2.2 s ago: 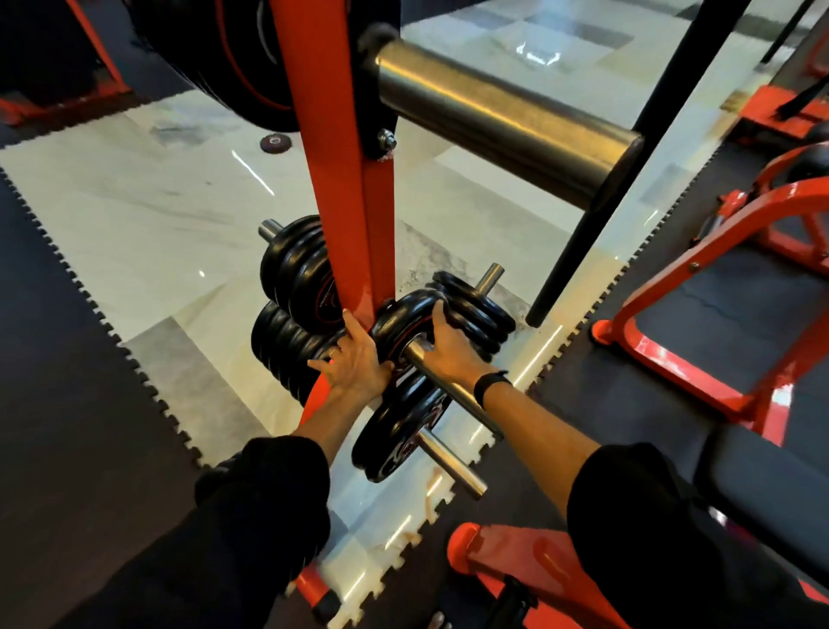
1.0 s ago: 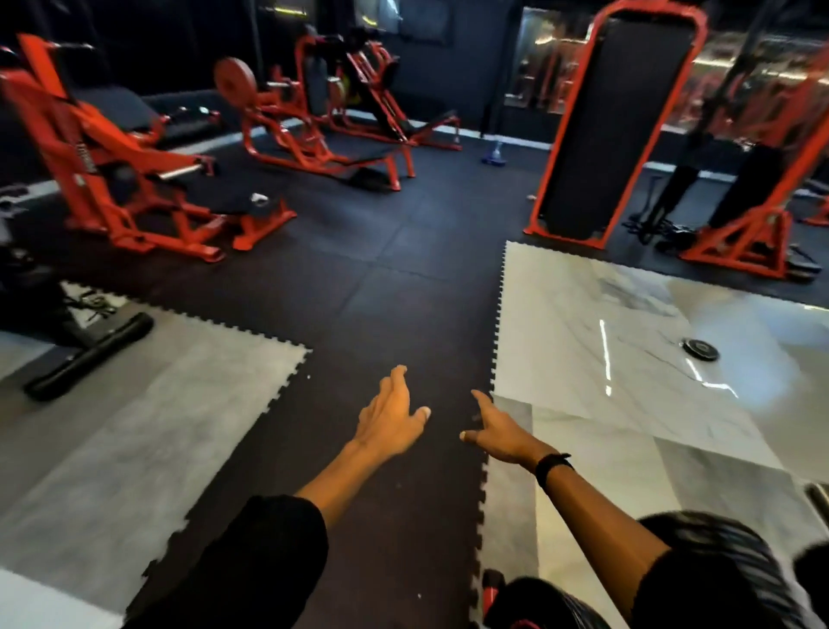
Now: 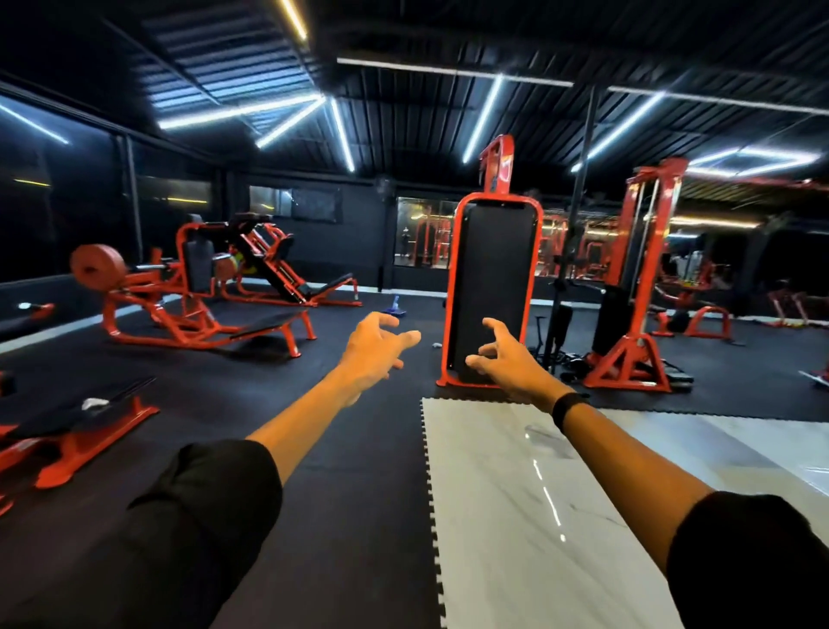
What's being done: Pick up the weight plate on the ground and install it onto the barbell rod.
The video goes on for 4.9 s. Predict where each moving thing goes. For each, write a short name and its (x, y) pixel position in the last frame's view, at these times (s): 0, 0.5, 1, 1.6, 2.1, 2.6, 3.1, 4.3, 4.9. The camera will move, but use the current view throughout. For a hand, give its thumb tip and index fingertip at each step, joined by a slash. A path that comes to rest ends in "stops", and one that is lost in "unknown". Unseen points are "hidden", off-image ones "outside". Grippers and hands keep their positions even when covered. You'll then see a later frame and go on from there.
left hand: (418, 331)/(402, 325) (487, 290)/(479, 289) (598, 319)/(591, 319) (648, 330)/(642, 330) (673, 355)/(667, 357) (694, 376)/(686, 378) (684, 381)/(676, 385) (665, 392)/(661, 400) (662, 442)/(666, 456)
right hand: (468, 357)/(485, 320) (521, 311)/(536, 286) (629, 334)/(645, 316) (674, 344)/(689, 331) (705, 370)/(723, 363) (723, 376)/(734, 372) (707, 374)/(712, 371) (666, 381)/(657, 382) (663, 437)/(659, 441)

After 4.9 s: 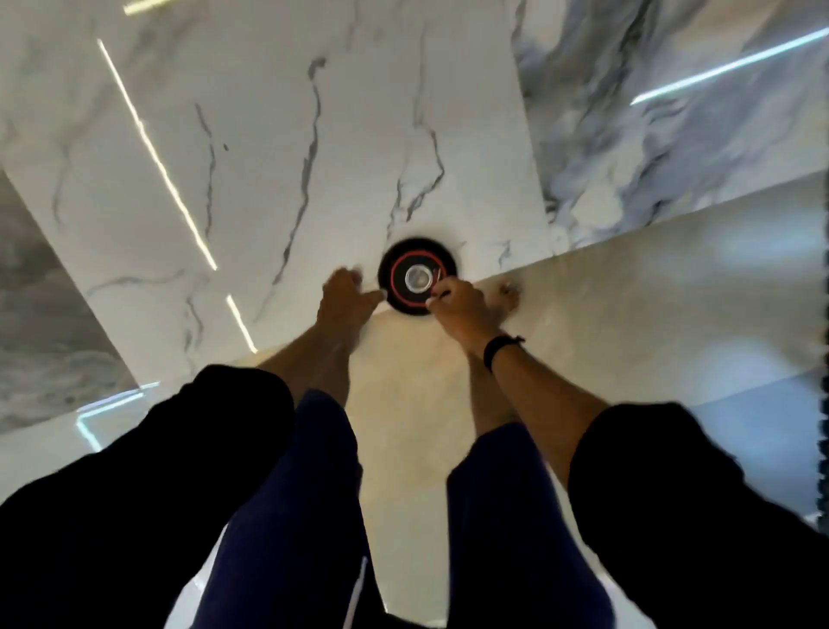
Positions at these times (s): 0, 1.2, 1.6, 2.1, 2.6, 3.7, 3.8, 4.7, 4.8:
small black weight plate with red ring: (418, 276) (420, 276) (441, 283) outside hidden hidden hidden hidden hidden
left hand: (394, 288)/(363, 289) (420, 275)/(386, 252) (443, 281)/(385, 252) unknown
right hand: (429, 303)/(433, 290) (422, 279)/(455, 262) (451, 285)/(492, 251) unknown

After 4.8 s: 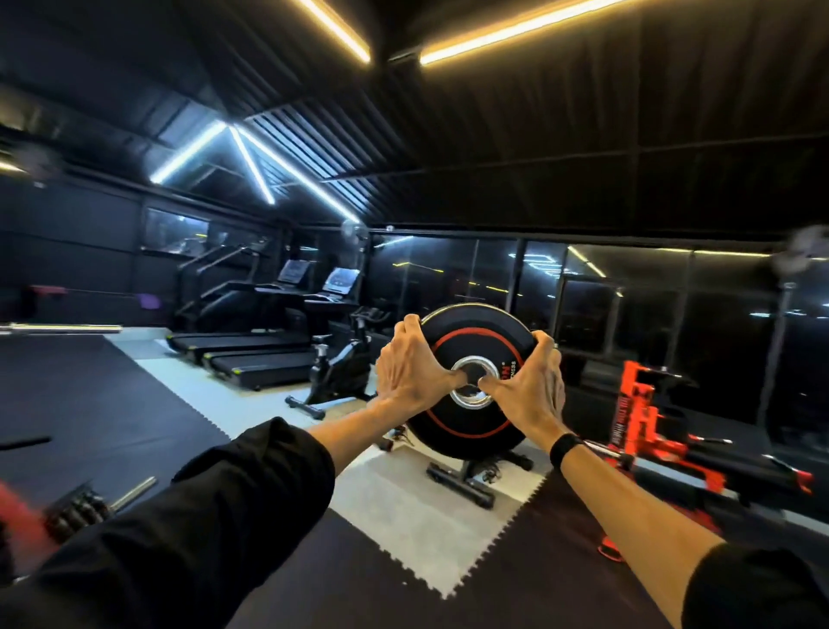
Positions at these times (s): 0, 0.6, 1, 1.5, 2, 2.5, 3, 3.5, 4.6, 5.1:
small black weight plate with red ring: (473, 381) (389, 376) (350, 395) (301, 403) (230, 390) (174, 376) (105, 378) (30, 381) outside outside
left hand: (474, 371)/(424, 330) (388, 370)/(364, 352) (349, 388)/(327, 377) (299, 394)/(273, 393) (229, 384)/(201, 386) (173, 371)/(149, 376) (104, 372)/(77, 384) (27, 376)/(0, 387) outside outside
right hand: (478, 377)/(532, 333) (392, 373)/(416, 350) (351, 392)/(362, 377) (300, 398)/(301, 388) (232, 387)/(227, 381) (175, 372)/(162, 367) (106, 371)/(81, 371) (27, 376)/outside outside outside

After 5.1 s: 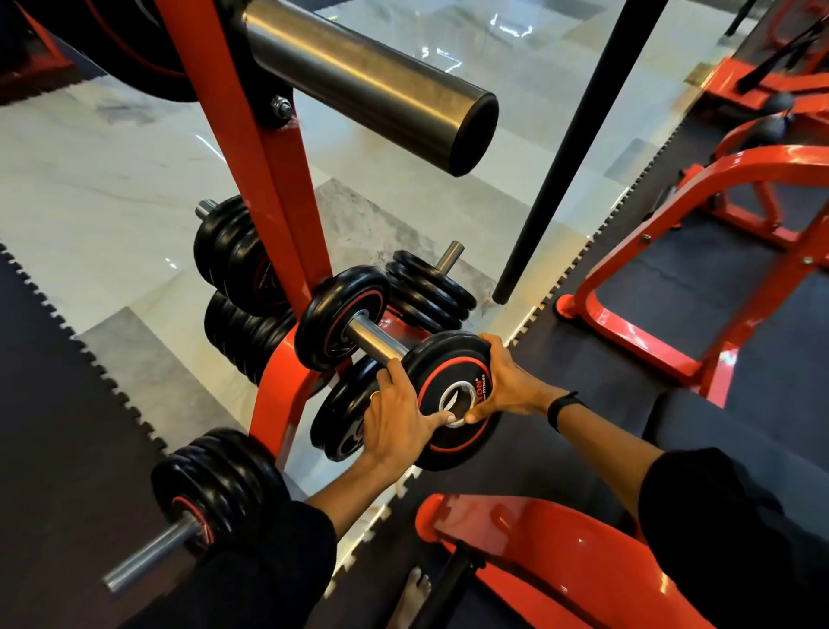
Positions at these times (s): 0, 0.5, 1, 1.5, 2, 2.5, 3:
small black weight plate with red ring: (449, 399) (454, 400) (452, 383) (436, 364) (426, 361) (364, 314) (360, 316)
left hand: (455, 411)/(399, 366) (457, 423)/(413, 373) (448, 415)/(421, 378) (432, 400)/(409, 365) (432, 381)/(396, 325) (364, 327)/(303, 282) (352, 355)/(320, 281)
right hand: (462, 419)/(471, 339) (461, 417)/(479, 344) (451, 406)/(472, 341) (468, 369)/(457, 333) (410, 387)/(463, 305) (350, 342)/(402, 266) (346, 341)/(397, 266)

